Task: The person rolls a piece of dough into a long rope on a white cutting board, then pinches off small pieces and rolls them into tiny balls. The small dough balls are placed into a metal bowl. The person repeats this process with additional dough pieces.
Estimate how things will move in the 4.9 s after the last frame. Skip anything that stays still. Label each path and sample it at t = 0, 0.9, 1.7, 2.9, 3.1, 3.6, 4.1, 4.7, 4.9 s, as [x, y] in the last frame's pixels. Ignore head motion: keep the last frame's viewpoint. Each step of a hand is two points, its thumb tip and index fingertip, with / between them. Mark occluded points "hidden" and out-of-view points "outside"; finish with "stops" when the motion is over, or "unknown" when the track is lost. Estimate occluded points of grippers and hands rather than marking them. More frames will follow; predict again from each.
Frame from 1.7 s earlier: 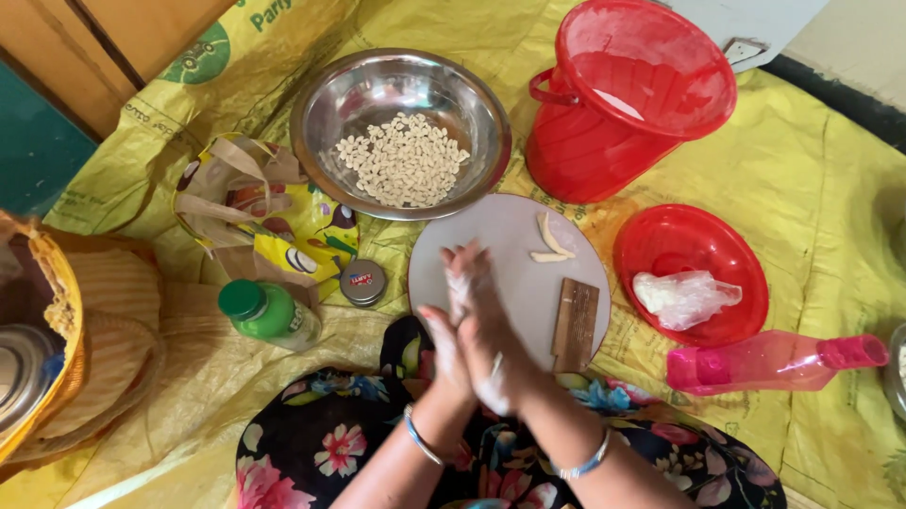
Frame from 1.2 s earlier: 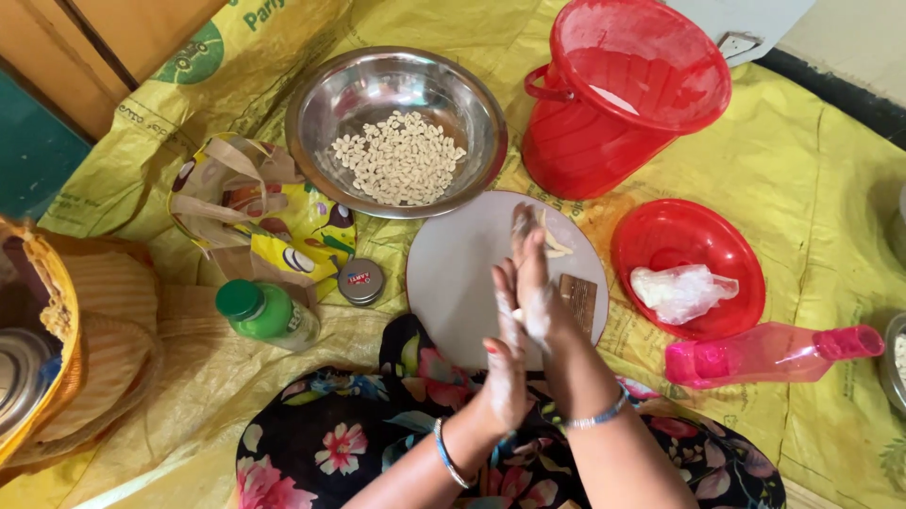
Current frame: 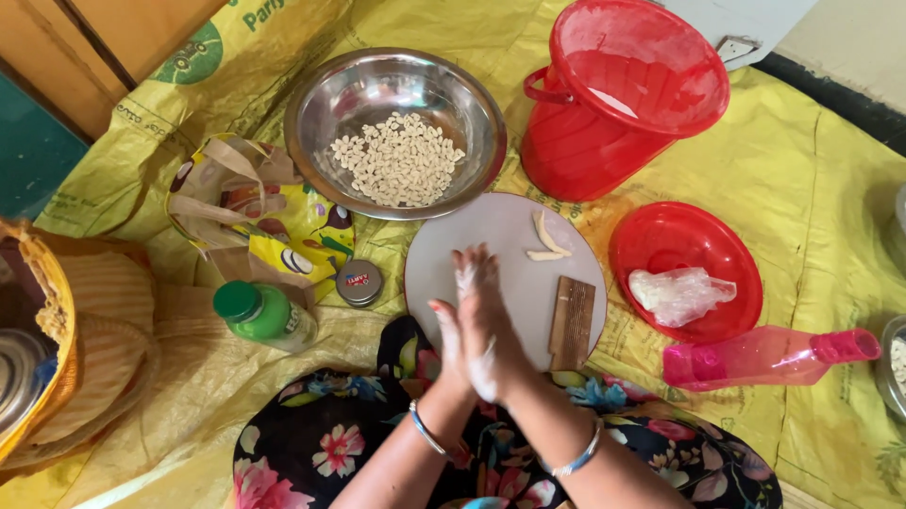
hand-rolled dough rope: [490, 345] [432, 365] [437, 311] [466, 312] [434, 327] [483, 318] [449, 342] [437, 332] [434, 330]
left hand: [436, 305]/[476, 255] [402, 289]/[463, 251] [419, 296]/[468, 264] [426, 291]/[485, 271] [410, 289]/[455, 255] [459, 305]/[475, 261] [441, 299]/[410, 243] [422, 307]/[459, 256] [413, 289]/[478, 254]
right hand: [442, 310]/[472, 247] [442, 311]/[464, 261] [426, 277]/[458, 232] [454, 274]/[471, 229] [431, 335]/[434, 273] [481, 289]/[487, 222] [467, 335]/[437, 262] [453, 289]/[485, 250] [454, 278]/[490, 245]

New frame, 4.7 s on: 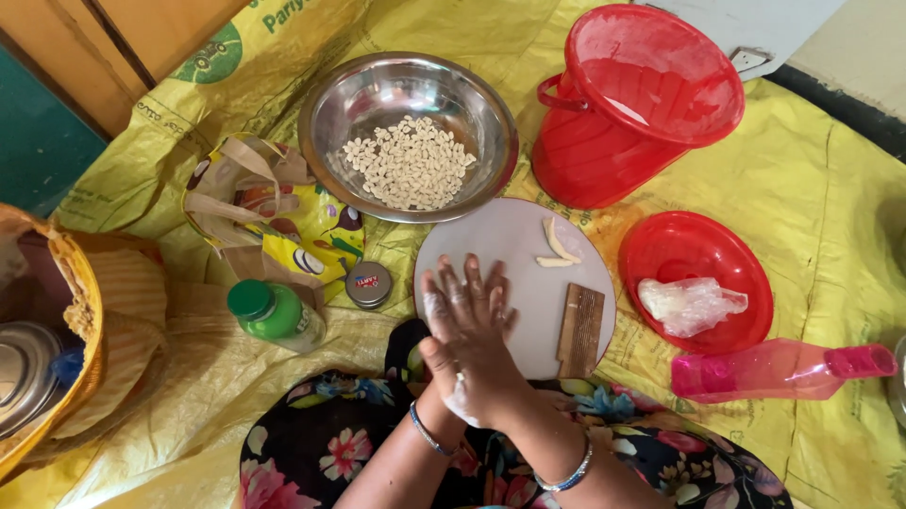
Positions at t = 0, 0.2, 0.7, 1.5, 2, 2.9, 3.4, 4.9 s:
hand-rolled dough rope: [448, 337] [444, 334] [435, 328] hidden hidden hidden hidden [504, 305]
left hand: [433, 310]/[469, 260] [423, 292]/[488, 259] [410, 296]/[466, 256] [453, 300]/[494, 268] [441, 329]/[472, 280] [448, 298]/[507, 278] [456, 303]/[506, 290] [521, 306]/[523, 309]
right hand: [463, 293]/[495, 255] [462, 282]/[498, 250] [434, 338]/[449, 279] [451, 286]/[466, 250] [448, 297]/[487, 268] [488, 330]/[477, 284] [506, 326]/[493, 274] [532, 298]/[527, 282]

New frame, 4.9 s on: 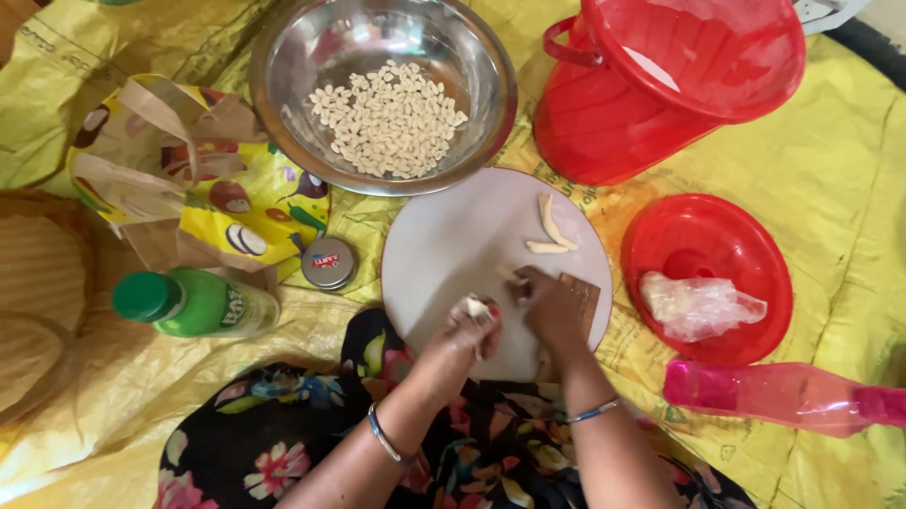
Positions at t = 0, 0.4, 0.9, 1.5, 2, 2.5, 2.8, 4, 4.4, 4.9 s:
hand-rolled dough rope: [476, 307] [492, 319] [511, 329] [538, 344] [457, 348] [446, 356] [492, 364] [456, 365] [541, 347] [431, 355]
short dough strip: [510, 276] [536, 269] stops
left hand: [496, 312]/[499, 313] [462, 303]/[511, 307] [486, 361]/[519, 301] [507, 378]/[512, 298] [406, 317]/[409, 232] [399, 302]/[433, 256] [436, 348]/[478, 280] [445, 327]/[401, 258] [504, 372]/[546, 333] [394, 298]/[431, 244]
right hand: [518, 291]/[515, 270] [501, 296]/[501, 242] [534, 273]/[539, 238] [551, 277]/[537, 233] [503, 355]/[466, 319] [470, 394]/[455, 304] [526, 346]/[493, 274] [500, 358]/[455, 299] [564, 269]/[556, 254] [449, 406]/[449, 319]

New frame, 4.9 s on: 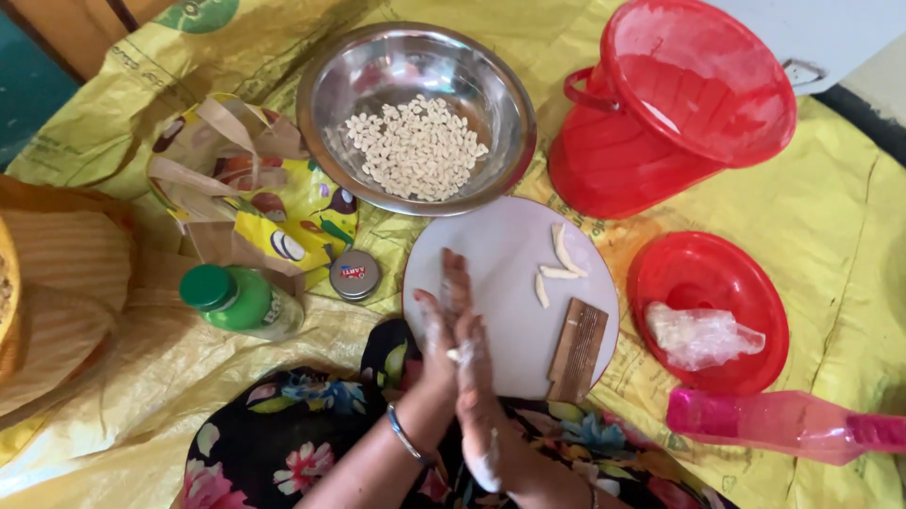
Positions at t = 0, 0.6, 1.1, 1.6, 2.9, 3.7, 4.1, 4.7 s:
hand-rolled dough rope: [454, 355] [444, 355] [522, 340] hidden [488, 334] [528, 327] [525, 332] [479, 313]
left hand: [421, 302]/[450, 258] [420, 291]/[444, 261] [498, 337]/[519, 311] [483, 319]/[519, 294] [445, 313]/[510, 296] [520, 328]/[523, 330] [510, 332]/[509, 341] [452, 279]/[486, 276]
right hand: [477, 396]/[475, 320] [469, 388]/[469, 320] [500, 315]/[527, 264] [501, 313]/[536, 265] [518, 328]/[530, 279] [526, 334]/[523, 317] [522, 345]/[522, 326] [501, 349]/[498, 335]

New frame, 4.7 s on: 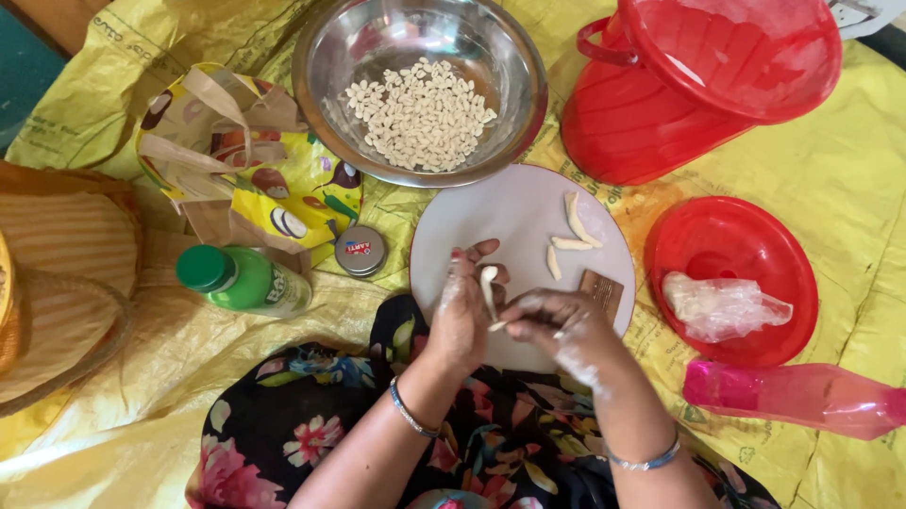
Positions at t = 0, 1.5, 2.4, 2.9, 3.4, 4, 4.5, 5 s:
hand-rolled dough rope: [488, 288] [493, 280] [470, 287] [493, 296] [518, 306] [482, 273] [493, 280] [519, 292]
tiny dough ball: [497, 327] hidden hidden hidden hidden [569, 307] stops
left hand: [459, 253]/[497, 249] [391, 248]/[491, 216] [473, 254]/[473, 230] [503, 306]/[507, 260] [496, 296]/[507, 257] [396, 236]/[480, 215] [397, 246]/[491, 221] [424, 256]/[516, 239]
right hand: [513, 325]/[509, 311] [438, 408]/[473, 315] [509, 311]/[511, 290] [518, 319]/[516, 296] [520, 318]/[523, 308] [443, 380]/[460, 316] [447, 394]/[467, 307] [464, 366]/[481, 294]

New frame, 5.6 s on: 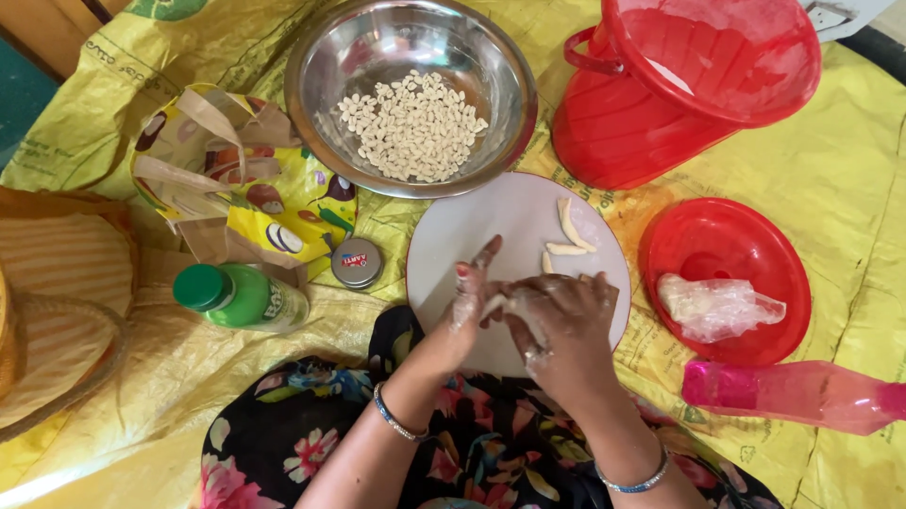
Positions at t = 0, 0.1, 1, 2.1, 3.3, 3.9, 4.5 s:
hand-rolled dough rope: [493, 304] [494, 317] hidden [480, 277] [502, 312] [532, 311] [458, 261]
left hand: [454, 268]/[494, 244] [472, 269]/[503, 253] [485, 276]/[494, 269] [392, 260]/[481, 229] [491, 272]/[519, 277] [512, 302]/[521, 300] [379, 254]/[465, 233]
right hand: [517, 322]/[518, 297] [511, 329]/[506, 306] [498, 343]/[502, 334] [448, 415]/[466, 319] [517, 321]/[519, 306] [533, 325]/[535, 311] [447, 383]/[457, 314]

